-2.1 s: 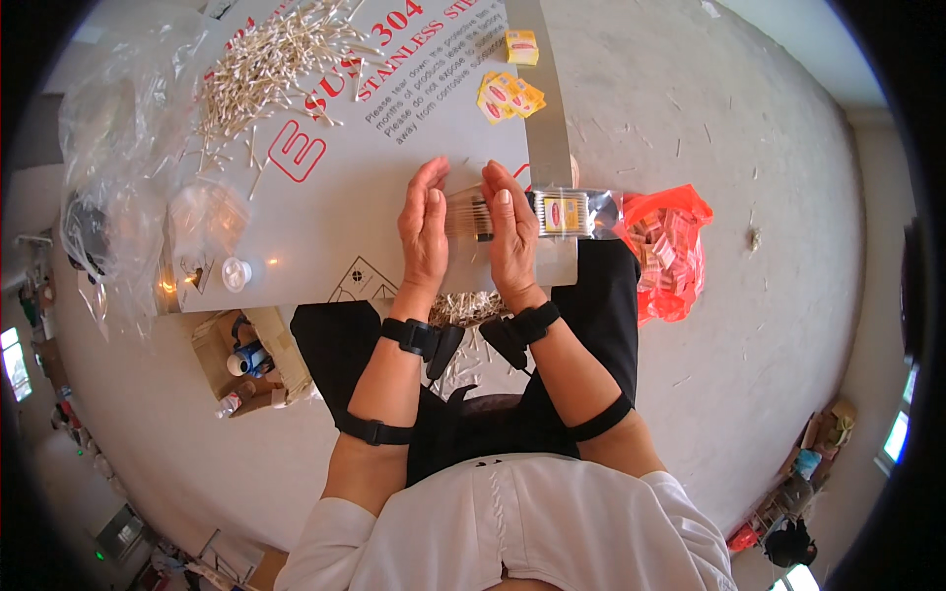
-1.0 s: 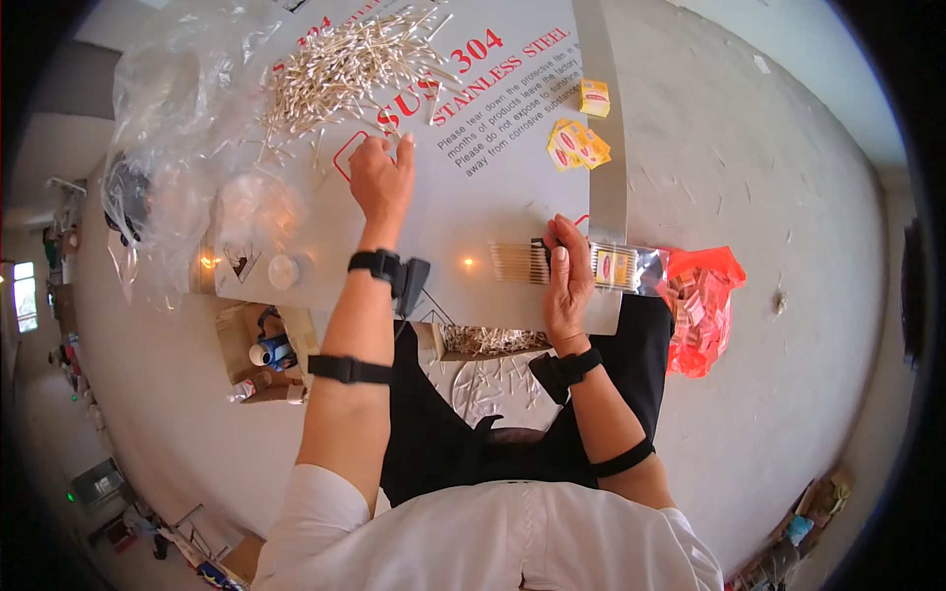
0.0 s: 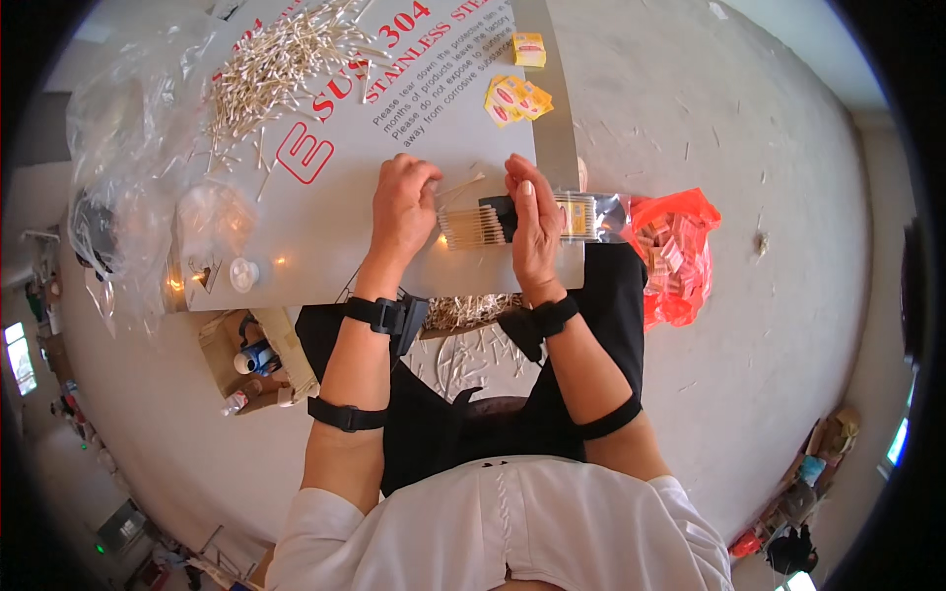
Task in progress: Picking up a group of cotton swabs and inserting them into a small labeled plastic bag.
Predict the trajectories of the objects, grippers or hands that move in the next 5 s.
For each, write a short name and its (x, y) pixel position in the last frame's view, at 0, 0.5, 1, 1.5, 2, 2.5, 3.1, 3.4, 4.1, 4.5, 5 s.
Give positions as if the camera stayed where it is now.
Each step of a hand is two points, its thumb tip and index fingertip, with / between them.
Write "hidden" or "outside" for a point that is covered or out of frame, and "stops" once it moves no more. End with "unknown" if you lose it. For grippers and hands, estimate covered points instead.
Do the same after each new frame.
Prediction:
left hand: (436, 190)/(439, 183) (449, 181)/(444, 179) (438, 195)/(430, 166) (420, 191)/(431, 161) (437, 253)/(414, 210) (490, 259)/(467, 197) (491, 256)/(470, 197) unknown
right hand: (529, 180)/(515, 158) (522, 168)/(506, 154) (516, 193)/(504, 169) (519, 197)/(511, 172) (506, 266)/(498, 261) (503, 266)/(491, 258) (513, 245)/(508, 235) (511, 244)/(507, 235) (511, 243)/(507, 233) (510, 241)/(508, 230) (508, 233)/(508, 215)

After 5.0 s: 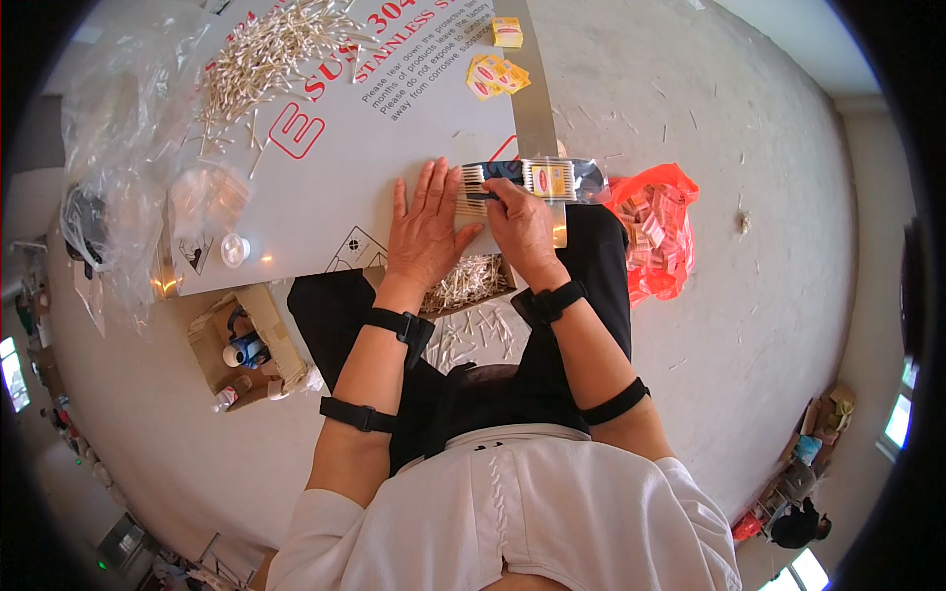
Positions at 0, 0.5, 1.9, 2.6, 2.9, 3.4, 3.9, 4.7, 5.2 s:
small clear plastic bag with yellow label: (560, 180) (560, 180) (558, 177) (552, 181) (548, 180) (542, 185) (546, 185) (548, 184) (565, 179)
bunch of wooden cotton swabs: (467, 186) (467, 186) (471, 185) (516, 184) (521, 182) (518, 178) (535, 176) hidden hidden
left hand: (478, 225)/(455, 167) (478, 226)/(454, 168) (477, 220)/(453, 166) (523, 216)/(505, 161) (530, 207)/(510, 155) (505, 161)/(485, 125) (514, 159)/(502, 126) (478, 161)/(465, 127) (348, 143)/(334, 128)
right hand: (491, 201)/(490, 185) (489, 194)/(488, 180) (522, 200)/(549, 150) (516, 205)/(541, 154) (535, 197)/(558, 151) (572, 163)/(556, 156) (567, 164)/(553, 159) (571, 163)/(554, 157) (480, 217)/(477, 199)

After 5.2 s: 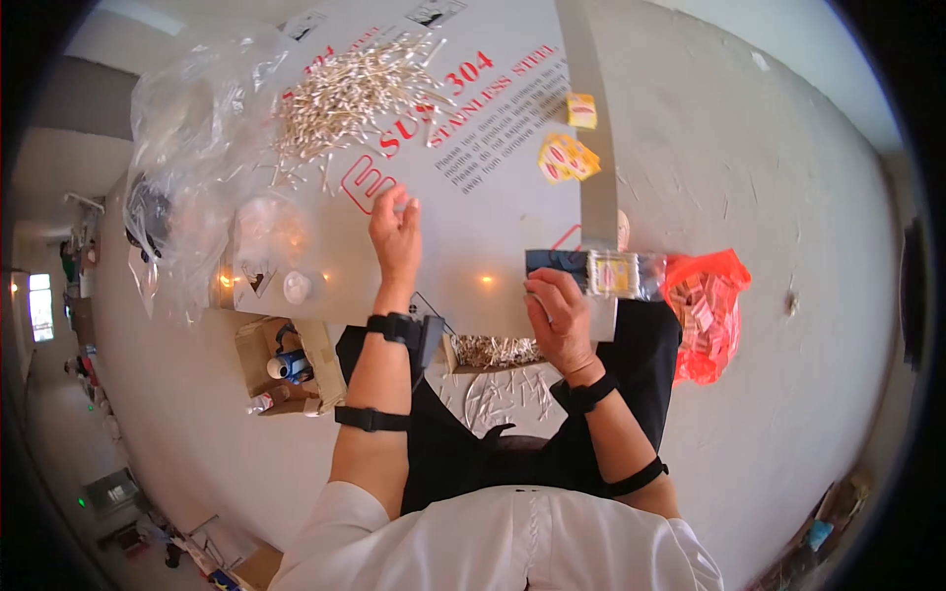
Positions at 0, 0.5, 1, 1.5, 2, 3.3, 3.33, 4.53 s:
bunch of wooden cotton swabs: hidden (341, 129) (424, 175) (436, 216) (440, 228) (493, 273) stops
left hand: (414, 203)/(403, 186) (362, 142)/(349, 130) (439, 216)/(425, 186) (438, 273)/(431, 237) (414, 270)/(404, 258) (466, 231)/(460, 227) (465, 231)/(461, 228) (454, 282)/(474, 261)
right hand: (533, 299)/(533, 284) (521, 300)/(521, 286) (515, 295)/(516, 282) (509, 295)/(520, 267) (489, 245)/(493, 224) (522, 272)/(527, 272) (523, 273)/(528, 273) (531, 294)/(521, 268)

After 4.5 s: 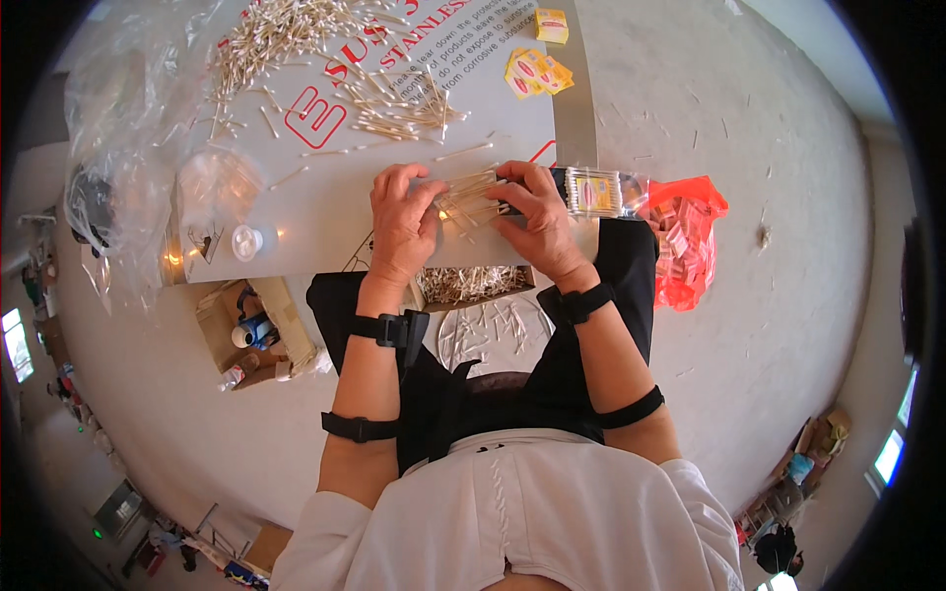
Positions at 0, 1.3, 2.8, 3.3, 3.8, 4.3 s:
bunch of wooden cotton swabs: (466, 201) (465, 194) (477, 190) stops
left hand: (420, 212)/(441, 186) (439, 160)/(438, 150) (459, 184)/(457, 178) (500, 206)/(465, 143) (494, 208)/(458, 155) (460, 203)/(459, 177)
right hand: (506, 218)/(494, 189) (481, 214)/(490, 204) (484, 212)/(496, 203) (530, 186)/(532, 172) (530, 180)/(524, 155) (533, 158)/(522, 135)

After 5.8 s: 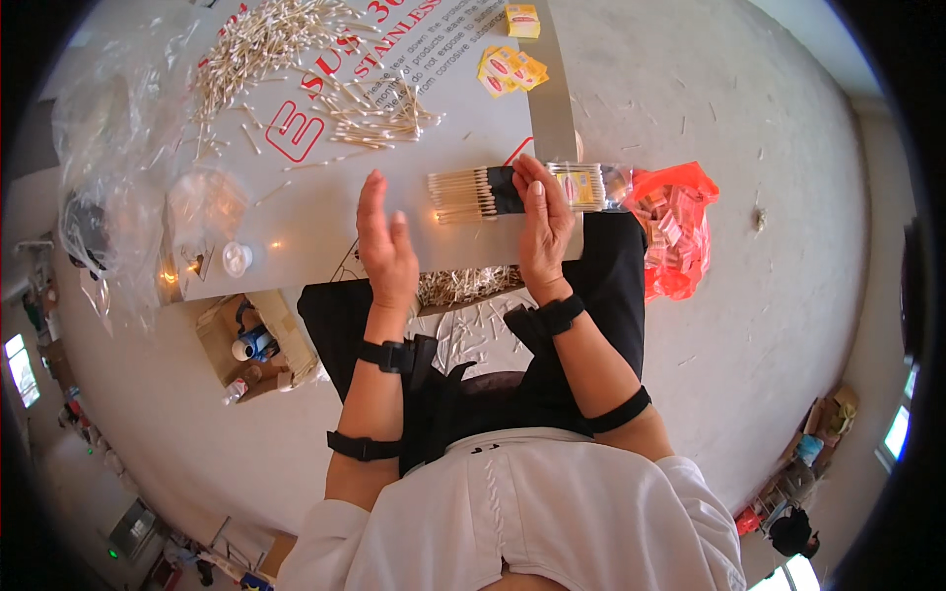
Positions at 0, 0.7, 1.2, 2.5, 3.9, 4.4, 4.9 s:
left hand: (402, 209)/(383, 175) (461, 201)/(417, 153) (409, 176)/(399, 135) (493, 229)/(456, 166) (496, 229)/(457, 166) unknown
right hand: (540, 181)/(526, 157) (524, 173)/(513, 147) (513, 163)/(505, 136) (510, 211)/(509, 200) (503, 201)/(502, 192) (500, 196)/(500, 186) (503, 186)/(499, 177)

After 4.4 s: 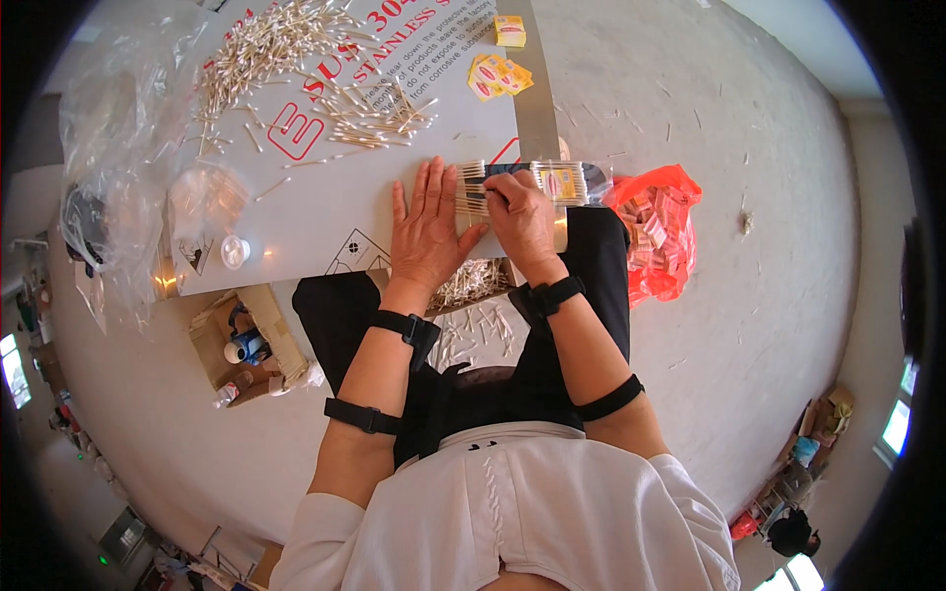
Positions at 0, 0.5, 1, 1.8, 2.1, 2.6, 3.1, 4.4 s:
bunch of wooden cotton swabs: (467, 186) (467, 187) (466, 188) (470, 186) (473, 185) (514, 184) (520, 186) hidden
right hand: (489, 194)/(489, 185) (492, 185)/(488, 176) (488, 178)/(485, 162) (510, 186)/(516, 160) (537, 203)/(563, 152) (527, 212)/(551, 156) (573, 186)/(602, 154) (595, 169)/(617, 156)

